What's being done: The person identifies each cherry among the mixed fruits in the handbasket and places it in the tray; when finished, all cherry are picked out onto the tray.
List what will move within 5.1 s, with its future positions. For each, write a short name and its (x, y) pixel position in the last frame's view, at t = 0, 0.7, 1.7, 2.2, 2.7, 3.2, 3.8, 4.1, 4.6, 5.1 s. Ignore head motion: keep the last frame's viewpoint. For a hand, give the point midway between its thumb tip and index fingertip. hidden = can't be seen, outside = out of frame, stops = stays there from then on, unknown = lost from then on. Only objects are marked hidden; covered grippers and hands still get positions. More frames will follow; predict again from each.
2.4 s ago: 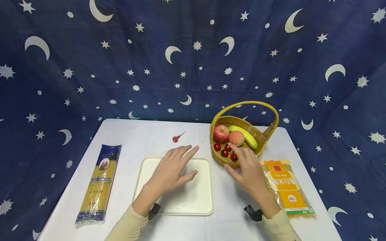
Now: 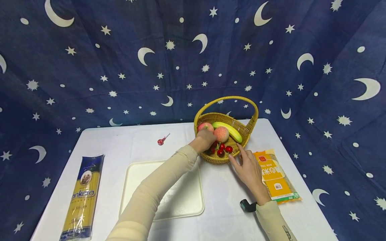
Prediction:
red cherry: (212, 149) (213, 145) (198, 142) (170, 150) (145, 159) (138, 169) (139, 171) stops
left hand: (211, 142) (213, 144) (203, 142) (174, 151) (149, 159) (141, 169) (142, 171) (146, 168) (156, 162) (174, 156)

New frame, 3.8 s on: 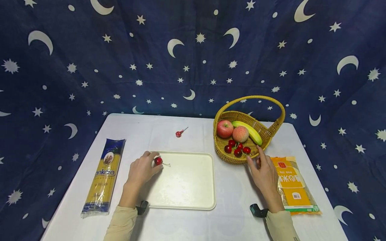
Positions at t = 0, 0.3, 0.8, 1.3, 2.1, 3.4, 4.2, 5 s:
red cherry: (228, 149) (228, 149) (228, 149) (228, 149) (228, 149) (230, 150) (235, 143) (233, 141)
left hand: (160, 161) (164, 158) (175, 154) (193, 150) (234, 150) (230, 152) (240, 148) (236, 143)

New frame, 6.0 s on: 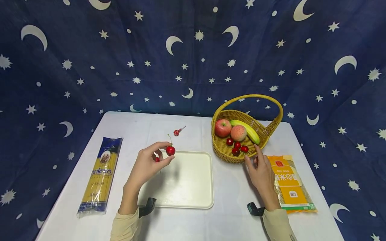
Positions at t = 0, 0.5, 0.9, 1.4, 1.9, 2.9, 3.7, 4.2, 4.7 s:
red cherry: (171, 151) (170, 157) (172, 160) (173, 162) (173, 162) hidden (173, 162) stops
left hand: (173, 153) (172, 158) (174, 161) (175, 164) (175, 163) (186, 153) (220, 144) (235, 146) (238, 152)

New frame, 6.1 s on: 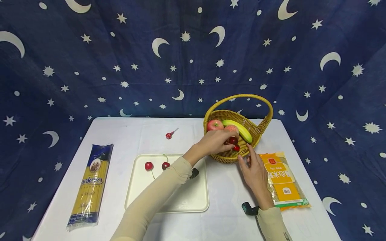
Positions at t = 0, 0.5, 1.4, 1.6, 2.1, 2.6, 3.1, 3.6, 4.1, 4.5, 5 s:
dark red cherry: (233, 141) (228, 142) (193, 146) (182, 148) (176, 157) (180, 163) (182, 165) stops
left hand: (237, 143) (234, 144) (197, 148) (186, 150) (181, 159) (184, 165) (185, 167) (188, 163) (200, 154) (213, 146) (226, 140)

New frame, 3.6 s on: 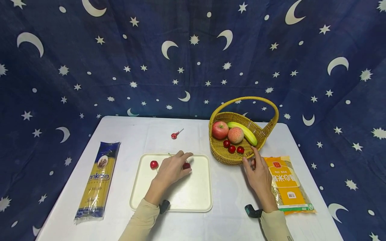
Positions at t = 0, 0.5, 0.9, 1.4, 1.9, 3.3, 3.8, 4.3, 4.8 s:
red cherry: (227, 143) (227, 143) (227, 143) (227, 143) hidden (237, 139) (233, 137) (219, 146) (194, 150)
left hand: (193, 163) (205, 155) (218, 147) (231, 141) (229, 144) (240, 141) (236, 139) (222, 148) (197, 152)

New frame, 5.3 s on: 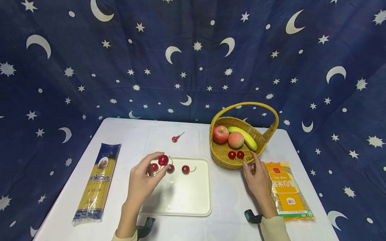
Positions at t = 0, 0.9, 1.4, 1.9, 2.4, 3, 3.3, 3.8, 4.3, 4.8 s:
red cherry: (163, 160) (145, 182) (147, 185) (151, 189) (151, 189) (151, 189) (151, 189) (151, 189) hidden hidden
left hand: (166, 161) (147, 183) (149, 187) (153, 186) (161, 180) (180, 168) (193, 159) (222, 149) (236, 150) (236, 157)

